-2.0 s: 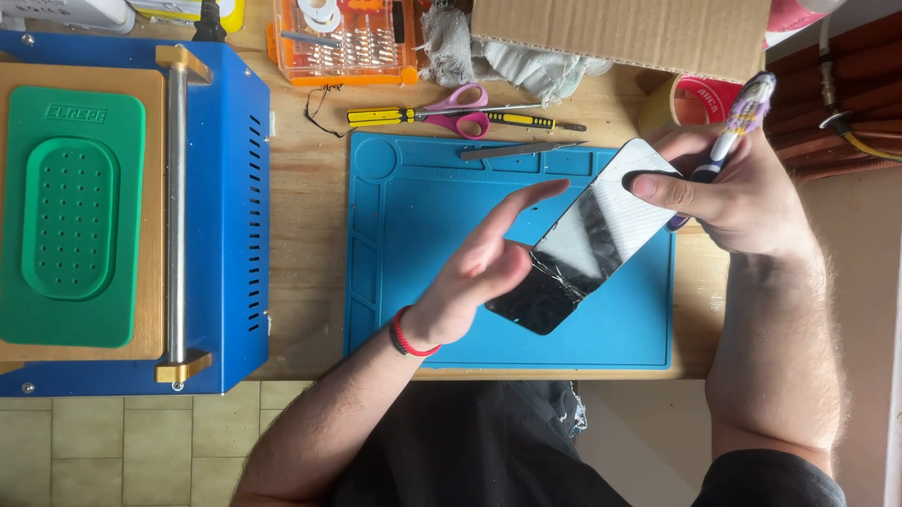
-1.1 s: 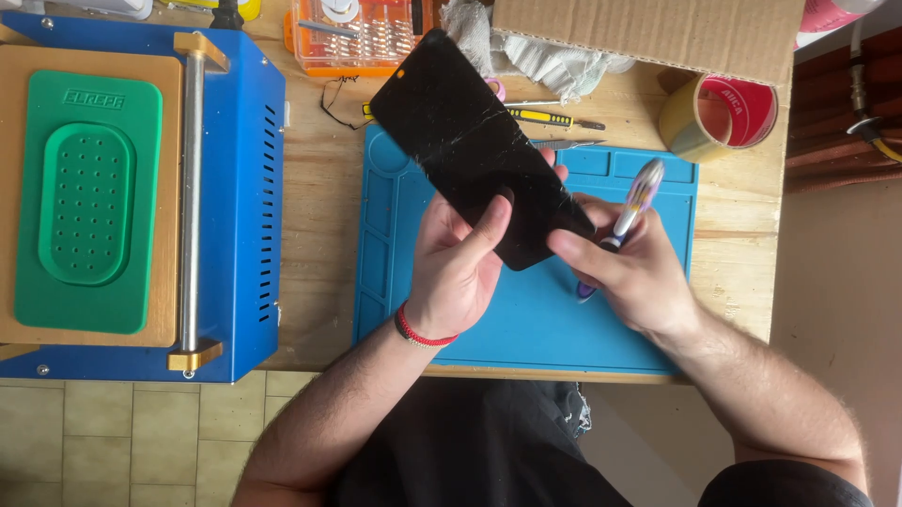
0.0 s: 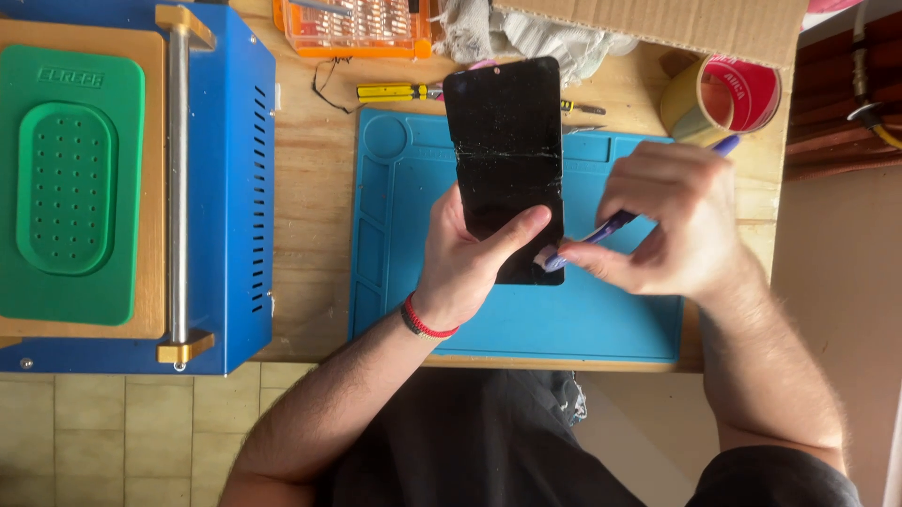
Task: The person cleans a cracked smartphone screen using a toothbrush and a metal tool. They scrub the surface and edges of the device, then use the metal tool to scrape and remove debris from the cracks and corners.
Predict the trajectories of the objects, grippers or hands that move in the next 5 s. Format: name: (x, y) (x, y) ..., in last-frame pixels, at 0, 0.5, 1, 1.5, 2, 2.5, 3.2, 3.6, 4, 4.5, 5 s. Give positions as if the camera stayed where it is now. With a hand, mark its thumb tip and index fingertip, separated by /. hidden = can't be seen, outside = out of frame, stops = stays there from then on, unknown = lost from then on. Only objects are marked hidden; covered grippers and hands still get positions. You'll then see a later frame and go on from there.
cracked black phone screen: (509, 169) (502, 172) (506, 167) (452, 171) (455, 179) (485, 206) (461, 189) (465, 189) (444, 157) (504, 176) (510, 192)
purple toothbrush: (627, 214) (646, 200) (737, 147) (635, 226) (633, 245) (627, 263) (636, 265) (616, 280) (679, 235) (624, 164) (649, 185)
left hand: (544, 212)/(537, 192) (544, 209)/(535, 193) (545, 211)/(538, 186) (514, 203)/(502, 201) (522, 216)/(519, 217) (538, 232)/(526, 231) (521, 216)/(515, 216) (530, 218)/(514, 205) (500, 188)/(479, 155) (547, 224)/(519, 178) (519, 194)/(515, 151)
right hand: (561, 245)/(617, 226) (561, 233)/(627, 218) (731, 156)/(680, 187) (552, 227)/(560, 210) (548, 234)/(561, 224) (554, 241)/(568, 233) (548, 233)/(556, 216) (547, 229)/(563, 224) (607, 181)/(610, 189) (572, 196)/(601, 193) (719, 202)/(594, 197)

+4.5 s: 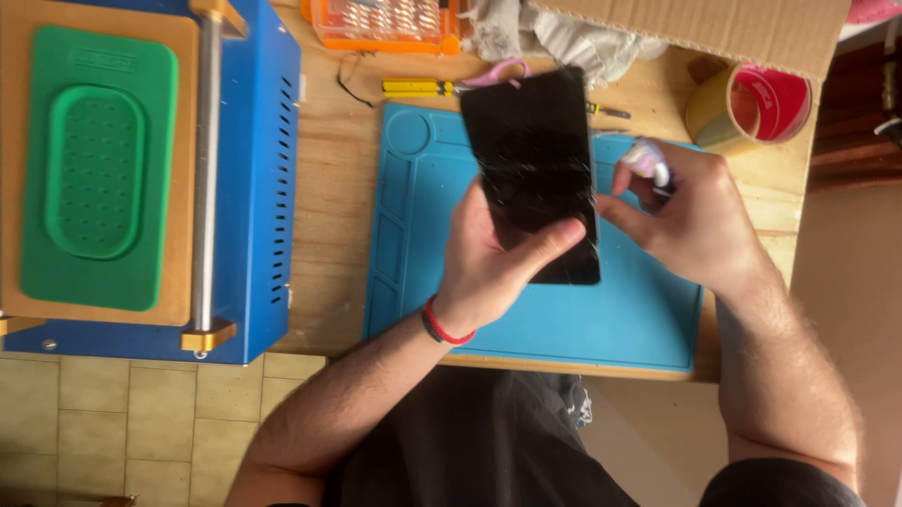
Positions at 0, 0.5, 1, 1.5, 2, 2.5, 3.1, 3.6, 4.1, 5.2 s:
cracked black phone screen: (534, 176) (539, 192) (528, 216) (542, 188) (535, 183) (533, 195) (539, 187) (527, 179) (590, 200) (591, 198)
purple toothbrush: (653, 169) (685, 191) (660, 209) (644, 222) (625, 223) (637, 205) (697, 175) (611, 230) (717, 242) (667, 234)
left hand: (576, 226)/(548, 178) (549, 194)/(545, 151) (544, 201)/(533, 178) (557, 168)/(550, 145) (547, 164)/(544, 131) (561, 177)/(550, 147) (559, 177)/(519, 185) (547, 177)/(530, 140) (560, 211)/(575, 201) (560, 217)/(563, 195)
right hand: (596, 199)/(626, 198) (763, 212)/(622, 201) (599, 254)/(640, 216) (602, 254)/(639, 218) (593, 254)/(628, 211) (580, 233)/(633, 203) (643, 203)/(679, 186) (582, 261)/(618, 221) (598, 212)/(612, 213) (599, 214)/(611, 204)

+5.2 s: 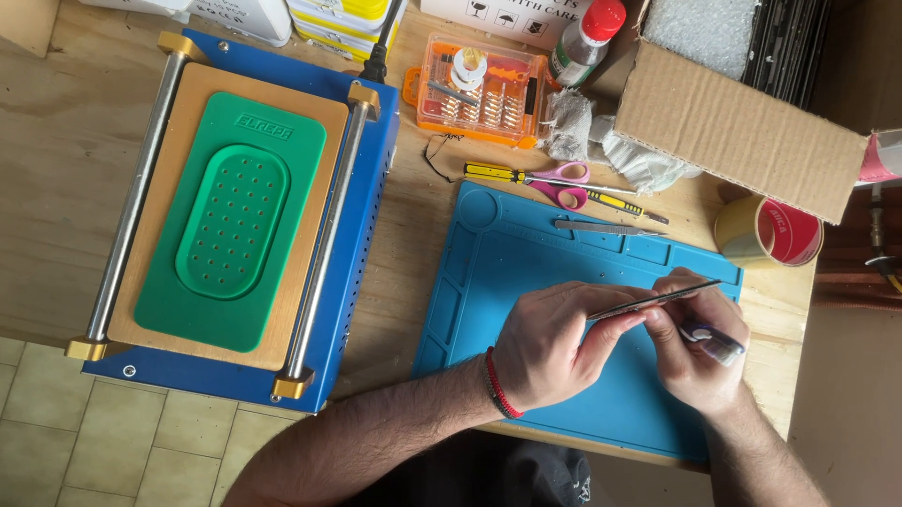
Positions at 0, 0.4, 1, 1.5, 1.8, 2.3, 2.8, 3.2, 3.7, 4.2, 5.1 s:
cracked black phone screen: (651, 300) (648, 290) (646, 295) (602, 275) (610, 279) (635, 299) (639, 295) (542, 239) (538, 277) (576, 346) (602, 291)
purple toothbrush: (709, 338) (737, 333) (732, 331) (762, 319) (771, 327) (766, 339) (748, 335) (801, 289) (675, 197) (679, 241) (679, 241)
metal scalpel: (606, 228) (606, 228) (606, 228) (606, 228) (606, 228) (606, 228) (606, 228) (606, 228) (606, 228) (603, 233) (736, 278)
left hand: (636, 318)/(641, 300) (634, 311)/(638, 290) (635, 313)/(626, 288) (634, 302)/(612, 246) (635, 305)/(612, 276) (641, 313)/(634, 295) (634, 312)/(630, 290) (570, 246)/(538, 206) (549, 273)/(541, 233) (575, 372)/(588, 353) (468, 300)/(595, 311)
right hand: (647, 310)/(656, 302) (649, 310)/(663, 301) (651, 303)/(660, 300) (656, 301)/(654, 298) (642, 311)/(655, 304) (642, 308)/(656, 310) (646, 306)/(666, 301) (799, 300)/(759, 269) (667, 205)/(679, 187) (629, 227)/(631, 227) (686, 283)/(675, 283)

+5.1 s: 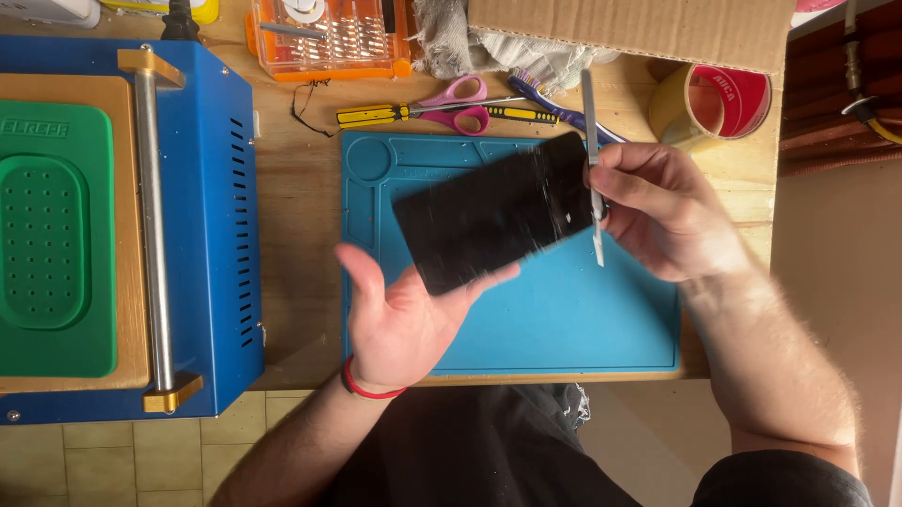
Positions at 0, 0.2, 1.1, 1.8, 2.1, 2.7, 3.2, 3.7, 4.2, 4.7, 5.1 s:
cracked black phone screen: (496, 214) (481, 161) (473, 213) (460, 202) (462, 207) (420, 219) (427, 224) (428, 225) (432, 215) stops
metal scalpel: (593, 166) (575, 173) (564, 154) (564, 227) (553, 230) (541, 234) (539, 233) (533, 233) (532, 221) (538, 219) (540, 225)
left hand: (345, 259)/(482, 240) (399, 278)/(470, 205) (464, 241)/(448, 206) (486, 249)/(435, 205) (486, 250)/(434, 206) (475, 258)/(384, 213) (489, 272)/(370, 220) (490, 266)/(391, 222) (478, 242)/(421, 219) (483, 233)/(428, 214) (483, 234)/(429, 211)
right hand: (598, 182)/(587, 186) (578, 180)/(573, 188) (620, 170)/(596, 182) (567, 266)/(595, 247) (565, 258)/(580, 258) (541, 257)/(551, 265) (542, 259)/(555, 265) (540, 257)/(553, 267) (532, 251)/(535, 258) (542, 241)/(544, 251) (538, 244)/(547, 253)

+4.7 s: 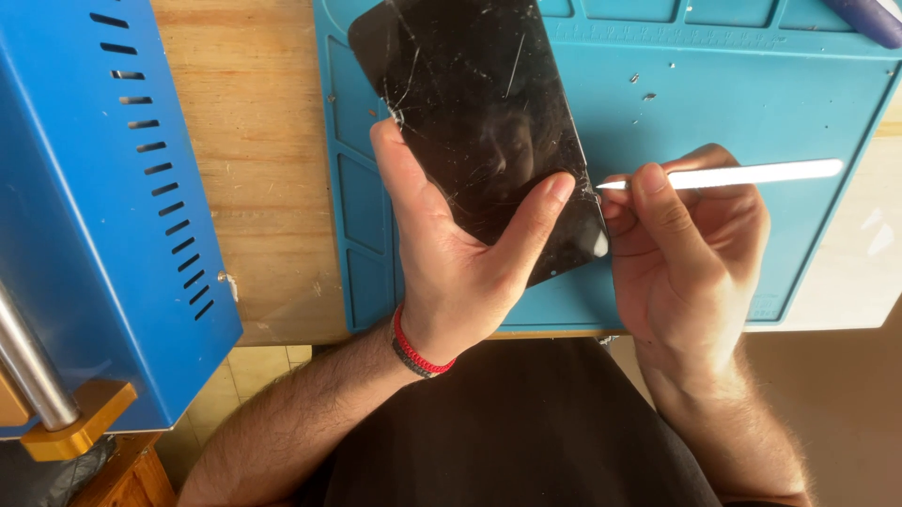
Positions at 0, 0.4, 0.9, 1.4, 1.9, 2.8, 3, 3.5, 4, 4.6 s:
cracked black phone screen: (482, 134) (478, 129) (480, 130) (498, 124) (512, 121) (512, 121) (516, 122) (507, 123) (524, 127) (525, 131)
metal scalpel: (722, 176) (729, 192) (726, 186) (725, 200) (723, 204) (724, 186) (721, 180) (734, 197) (726, 196) (716, 193)
left hand: (559, 171)/(462, 134) (560, 173)/(464, 129) (561, 174)/(467, 130) (567, 187)/(468, 128) (569, 189)/(474, 103) (566, 190)/(468, 111) (570, 194)/(472, 119) (564, 189)/(468, 107) (572, 195)/(481, 105) (568, 196)/(486, 101)
right hand: (644, 175)/(644, 192) (638, 181)/(650, 195) (647, 174)/(650, 194) (643, 190)/(663, 194) (641, 195)/(665, 204) (630, 195)/(659, 198) (627, 194)/(652, 197) (661, 191)/(686, 192) (646, 190)/(673, 196) (639, 188)/(665, 193)

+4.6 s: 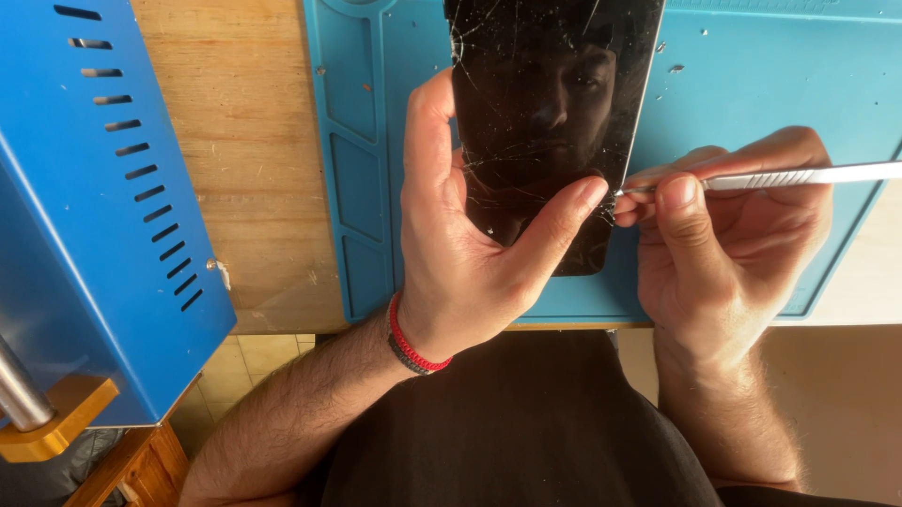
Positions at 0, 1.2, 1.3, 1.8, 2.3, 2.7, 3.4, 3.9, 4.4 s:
cracked black phone screen: (550, 106) (565, 116) (560, 114) (565, 118) (574, 121) (572, 122) (555, 118) (491, 105) (496, 117)
metal scalpel: (768, 179) (776, 148) (775, 154) (769, 168) (766, 168) (763, 169) (768, 157) (846, 200) (733, 122)
left hand: (597, 181)/(506, 71) (602, 186)/(509, 72) (600, 184)/(509, 74) (602, 184)/(515, 76) (606, 188)/(528, 82) (605, 188)/(526, 80) (601, 176)/(505, 68) (564, 181)/(463, 92) (559, 195)/(423, 89)
right hand: (677, 172)/(706, 177) (668, 190)/(687, 183) (671, 189)/(694, 183) (668, 185)/(698, 178) (666, 194)/(703, 179) (659, 203)/(698, 183) (680, 194)/(707, 178) (798, 162)/(763, 126) (719, 82)/(715, 43)

